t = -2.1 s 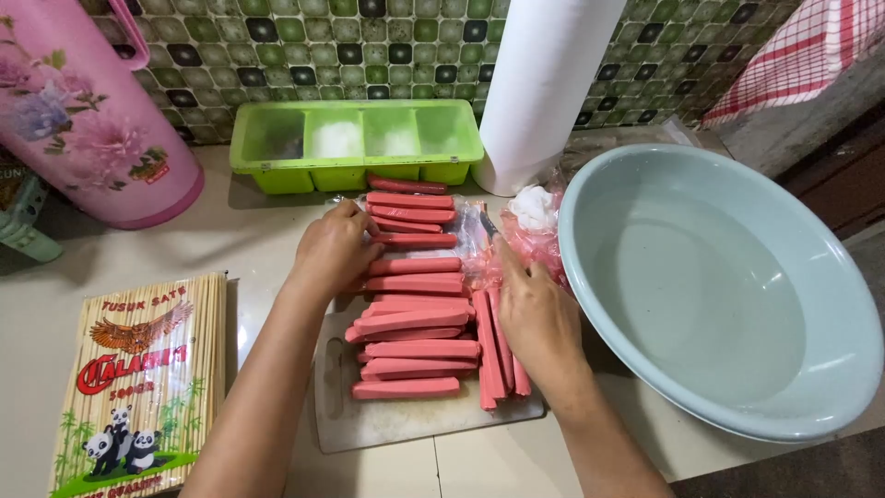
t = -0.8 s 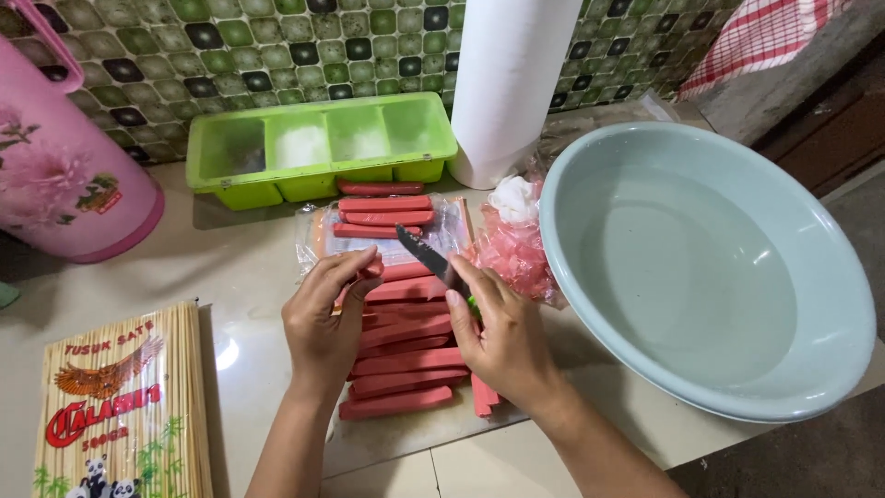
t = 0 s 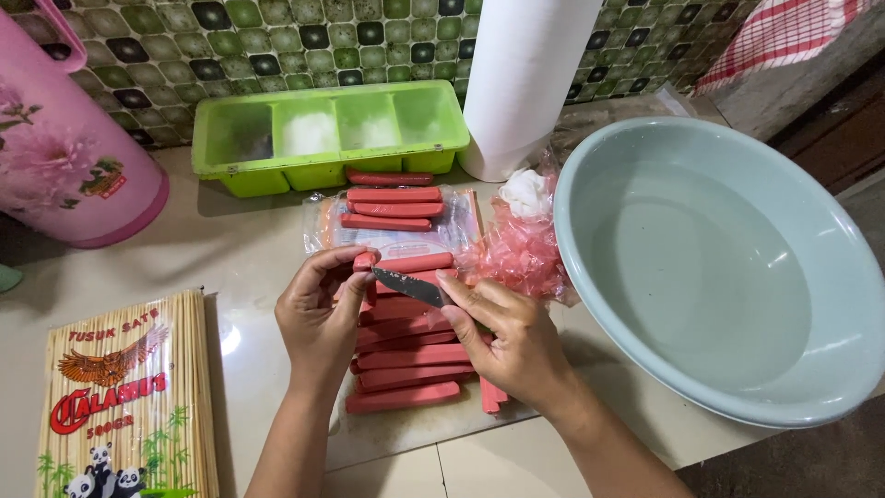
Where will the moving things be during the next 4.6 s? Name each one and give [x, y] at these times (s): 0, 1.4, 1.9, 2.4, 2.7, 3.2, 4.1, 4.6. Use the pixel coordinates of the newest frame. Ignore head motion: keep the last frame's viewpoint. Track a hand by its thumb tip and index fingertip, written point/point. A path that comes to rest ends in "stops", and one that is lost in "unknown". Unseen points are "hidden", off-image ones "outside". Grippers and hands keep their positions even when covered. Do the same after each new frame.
pink sausage: [364, 267] [365, 271] [382, 280] [366, 277] [370, 279] [370, 274] [389, 303] [409, 291]
left hand: [371, 270]/[362, 256] [366, 270]/[360, 258] [387, 279]/[384, 266] [364, 269]/[364, 259] [370, 269]/[370, 259] [370, 276]/[365, 262] [407, 291]/[415, 286] [422, 297]/[414, 273]
right hand: [450, 308]/[433, 272] [449, 312]/[433, 278] [460, 308]/[445, 272] [449, 314]/[433, 281] [446, 315]/[430, 283] [437, 319]/[434, 278] [439, 319]/[420, 286] [463, 294]/[438, 272]

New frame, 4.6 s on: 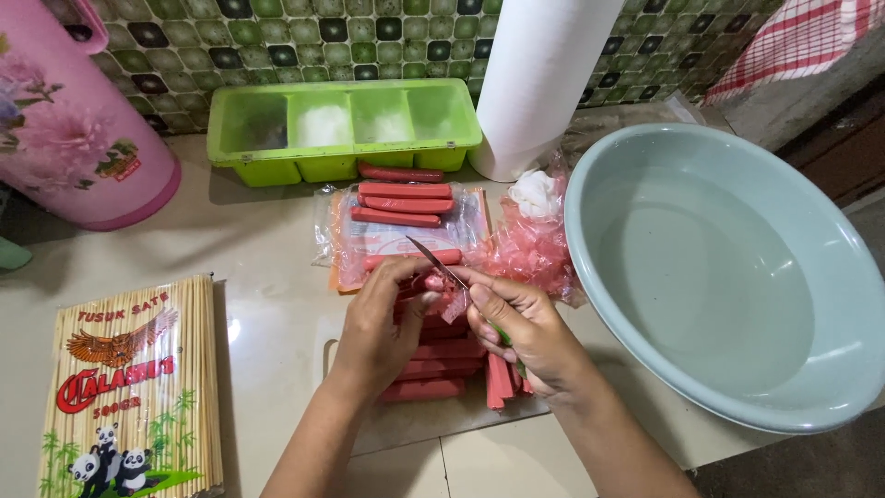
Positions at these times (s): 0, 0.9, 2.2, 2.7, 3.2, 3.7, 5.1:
small knife with green handle: [456, 281] [448, 272] [457, 291] [501, 255] [472, 290] [453, 302] [525, 242]
pink sausage: [423, 284] [428, 281] [392, 269] [438, 293] [430, 289] [420, 287] [362, 251]
left hand: [435, 290]/[428, 266] [427, 284]/[430, 260] [404, 271]/[393, 251] [454, 299]/[452, 278] [430, 288]/[438, 272] [423, 287]/[438, 275] [331, 257]/[325, 233]
right hand: [475, 288]/[451, 266] [472, 291]/[451, 262] [462, 304]/[461, 289] [513, 265]/[509, 253] [481, 301]/[454, 266] [463, 308]/[440, 267] [537, 246]/[532, 212]

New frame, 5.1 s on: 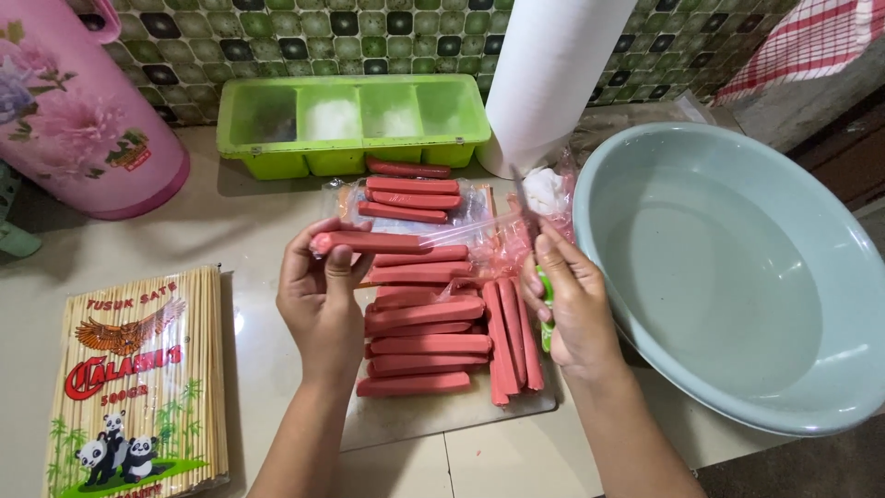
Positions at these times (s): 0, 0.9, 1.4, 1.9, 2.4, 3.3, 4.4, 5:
small knife with green handle: [534, 238] [511, 239] [524, 243] [526, 250] [455, 282] stops
pink sausage: [371, 243] [366, 247] [386, 252] [393, 259] [401, 255] [403, 267] stops
left hand: [340, 249]/[335, 225] [327, 237]/[324, 226] [357, 242]/[349, 209] [378, 251]/[379, 215] [406, 266]/[405, 234] [412, 268]/[421, 249] [408, 267]/[407, 245] [413, 273]/[416, 252]
right hand: [546, 242]/[541, 208] [523, 273]/[518, 235] [526, 262]/[553, 216] [524, 262]/[546, 234] [469, 303]/[461, 272] [477, 309]/[467, 281] [480, 307]/[468, 279] [470, 308]/[464, 279]

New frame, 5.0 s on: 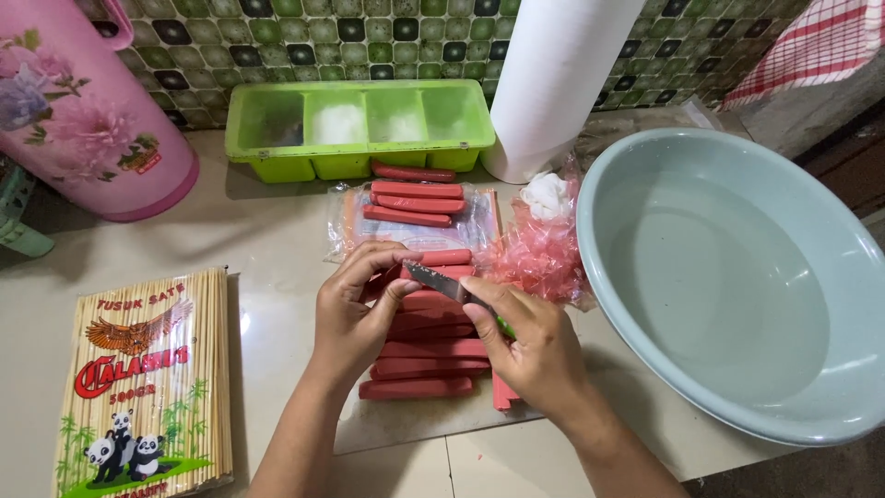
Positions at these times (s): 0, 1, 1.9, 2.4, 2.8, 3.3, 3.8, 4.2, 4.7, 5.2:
small knife with green handle: [460, 292] [453, 298] [449, 271] [522, 247] [567, 240] [526, 219] [510, 257] [469, 289] [475, 279] [525, 210]
pink sausage: [404, 273] [421, 285] [433, 282] [392, 241] [369, 236] [365, 239] stops
clear pink plastic sausage casing: hidden hidden hidden [478, 245] [503, 222] hidden hidden hidden hidden hidden
left hand: [415, 277]/[419, 257] [437, 292]/[422, 258] [437, 286]/[441, 269] [355, 243]/[344, 233] [316, 239]/[317, 236] [321, 239]/[318, 238] [316, 240]/[313, 238] stops
right hand: [471, 312]/[466, 283] [468, 311]/[445, 271] [479, 293]/[457, 263] [537, 258]/[529, 223] [583, 244]/[584, 209] [531, 259]/[535, 209] [521, 280]/[528, 242] [455, 305]/[449, 297] [462, 301]/[447, 291] [526, 238]/[524, 232]

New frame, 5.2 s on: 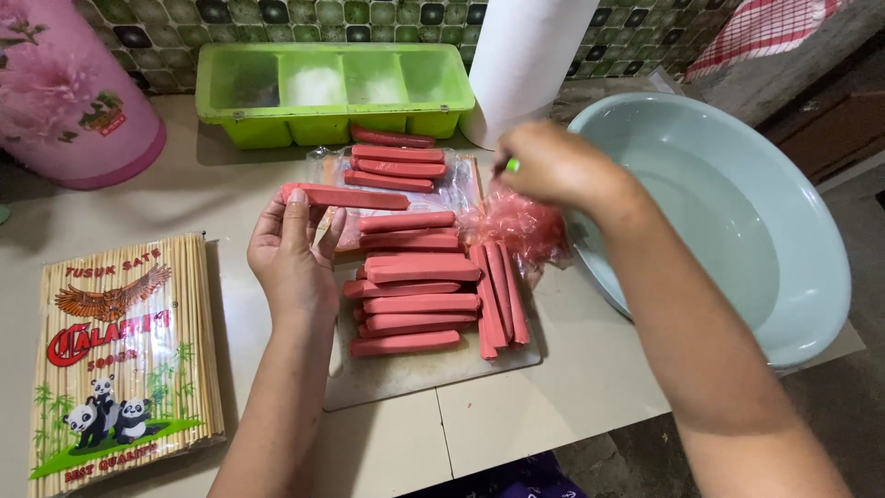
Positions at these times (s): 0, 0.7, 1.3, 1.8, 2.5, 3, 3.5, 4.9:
small knife with green handle: [507, 166] [616, 139] [452, 215] [437, 233] [440, 221] [506, 197] [550, 182] [512, 230]
pink sausage: [344, 196] [347, 197] [394, 216] [414, 235] [412, 226] [365, 196] [361, 199] [410, 224]
clear pink plastic sausage casing: hidden hidden hidden hidden hidden [449, 183] [530, 162] hidden
left hand: [295, 195]/[293, 195] [301, 196]/[298, 195] [401, 229]/[381, 172] [419, 243]/[393, 167] [427, 239]/[401, 191] [325, 191]/[313, 182] [320, 194]/[308, 193] [365, 214]/[364, 203]
right hand: [509, 193]/[506, 189] [540, 155]/[549, 152] [444, 225]/[415, 199] [448, 237]/[420, 209] [452, 226]/[431, 209] [508, 186]/[499, 163] [546, 166]/[547, 135] [516, 253]/[526, 230]

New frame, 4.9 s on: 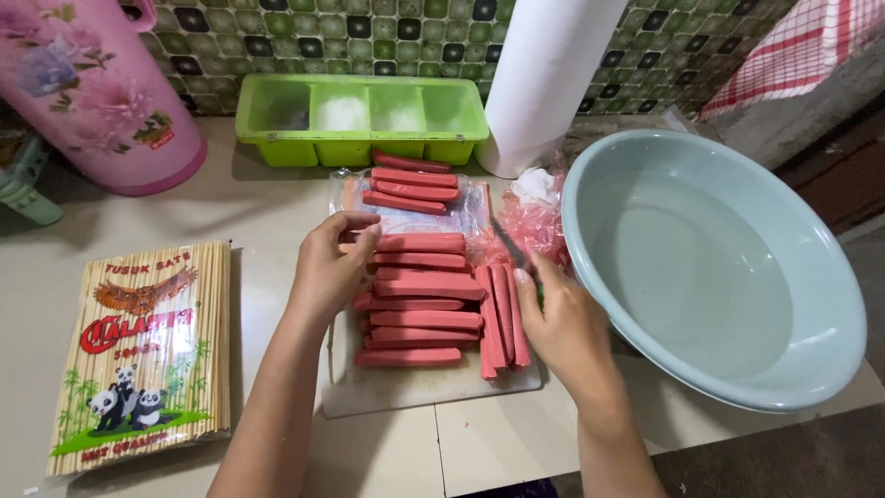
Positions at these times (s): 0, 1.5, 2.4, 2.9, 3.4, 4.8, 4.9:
small knife with green handle: [514, 253] [501, 265] [477, 287] [479, 288] [476, 291] [482, 270] [477, 266]
pink sausage: [419, 259] [424, 228] [425, 253] [424, 256] [427, 261] [442, 260] [439, 251]
left hand: [377, 230]/[377, 220] [423, 221]/[426, 213] [438, 258]/[447, 242] [435, 263]/[449, 249] [440, 270]/[452, 256] [451, 272]/[458, 255] [448, 267]/[446, 249]
right hand: [517, 274]/[529, 254] [514, 295]/[506, 250] [502, 323]/[489, 285] [502, 324]/[490, 286] [495, 327]/[486, 288] [494, 289]/[479, 271] [488, 284]/[481, 284]

